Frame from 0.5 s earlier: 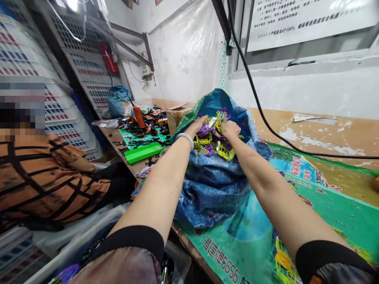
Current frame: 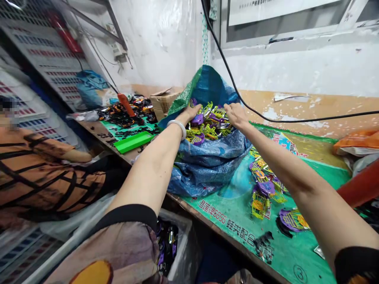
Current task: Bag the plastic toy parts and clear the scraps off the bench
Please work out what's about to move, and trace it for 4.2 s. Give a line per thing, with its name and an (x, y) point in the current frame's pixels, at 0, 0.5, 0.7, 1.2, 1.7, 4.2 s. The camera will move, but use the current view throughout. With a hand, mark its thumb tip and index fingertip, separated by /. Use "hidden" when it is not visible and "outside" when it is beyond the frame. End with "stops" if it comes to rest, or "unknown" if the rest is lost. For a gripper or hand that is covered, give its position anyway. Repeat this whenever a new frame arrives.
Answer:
bunch of purple and lime toy parts: (268, 185) (268, 185) (268, 185) (273, 186) (270, 182) (252, 165)
right hand: (224, 105)/(224, 110) (200, 127)/(199, 119) (241, 158)/(237, 150) (309, 213)/(301, 211) unknown

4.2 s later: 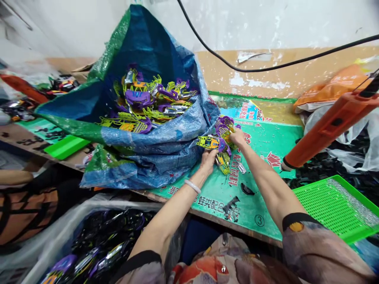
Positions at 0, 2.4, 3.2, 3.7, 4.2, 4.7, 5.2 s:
bunch of purple and lime toy parts: (220, 140) (241, 164) (153, 87) (154, 92) (165, 89) (152, 92) (152, 92)
single purple and lime toy car shell: hidden hidden (202, 166) (202, 166) (202, 166) (202, 166) (207, 159)
left hand: (219, 150)/(218, 147) (235, 168)/(235, 169) (126, 79)/(115, 70) (140, 90)/(135, 84) (162, 95)/(150, 94) (192, 133)/(191, 126) (217, 165)/(208, 154)

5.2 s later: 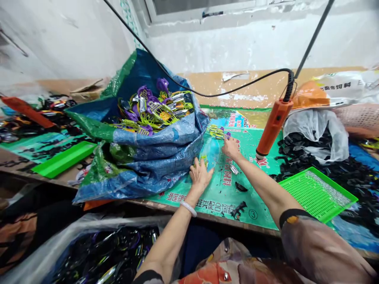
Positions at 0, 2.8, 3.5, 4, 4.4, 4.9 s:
curved black plastic scrap: (241, 187) (241, 187) (241, 187) (241, 187) (240, 181) (274, 211)
small silver plastic piece: (233, 169) (233, 169) (234, 169) (261, 198) (263, 203) (263, 203)
jagged black plastic scrap: (238, 210) (238, 210) (238, 210) (243, 203) (244, 209) (256, 216)
left hand: (212, 169)/(203, 160) (170, 149)/(157, 139) (233, 207)/(232, 197) (247, 208)/(241, 185) (249, 216)/(245, 199) (248, 217)/(246, 203)

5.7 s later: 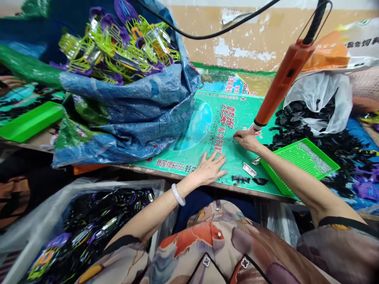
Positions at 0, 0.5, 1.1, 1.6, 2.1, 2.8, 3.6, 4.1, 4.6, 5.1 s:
left hand: (226, 172)/(228, 161) (217, 157)/(218, 154) (213, 138)/(215, 140) (213, 135)/(214, 137) (203, 141)/(203, 138) (209, 136)/(209, 133) (211, 139)/(214, 141) (213, 139)/(214, 140) (205, 153)/(205, 156) (213, 198)/(216, 200)
right hand: (236, 138)/(232, 139) (235, 140)/(233, 141) (259, 193)/(261, 193) (230, 138)/(228, 138) (230, 137)/(230, 137) (217, 136)/(214, 137) (224, 146)/(225, 147) (269, 216)/(268, 221) (250, 207)/(244, 208) (225, 151)/(225, 154)

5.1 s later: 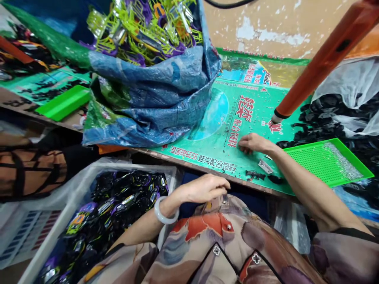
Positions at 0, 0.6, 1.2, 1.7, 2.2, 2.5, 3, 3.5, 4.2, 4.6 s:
left hand: (225, 190)/(228, 192) (215, 142)/(216, 145) (219, 122)/(221, 121) (217, 141)/(217, 129) (225, 123)/(220, 113) (224, 120)/(218, 113) (218, 115)/(214, 110) (219, 115)/(215, 113) (218, 115)/(215, 117) (219, 115)/(215, 118)
right hand: (239, 145)/(239, 148) (240, 146)/(238, 149) (241, 136)/(237, 136) (234, 135)/(233, 137) (230, 125)/(229, 126) (230, 125)/(229, 125) (233, 125)/(233, 127) (230, 128)/(230, 129) (231, 128)/(230, 129) (233, 128)/(232, 129)

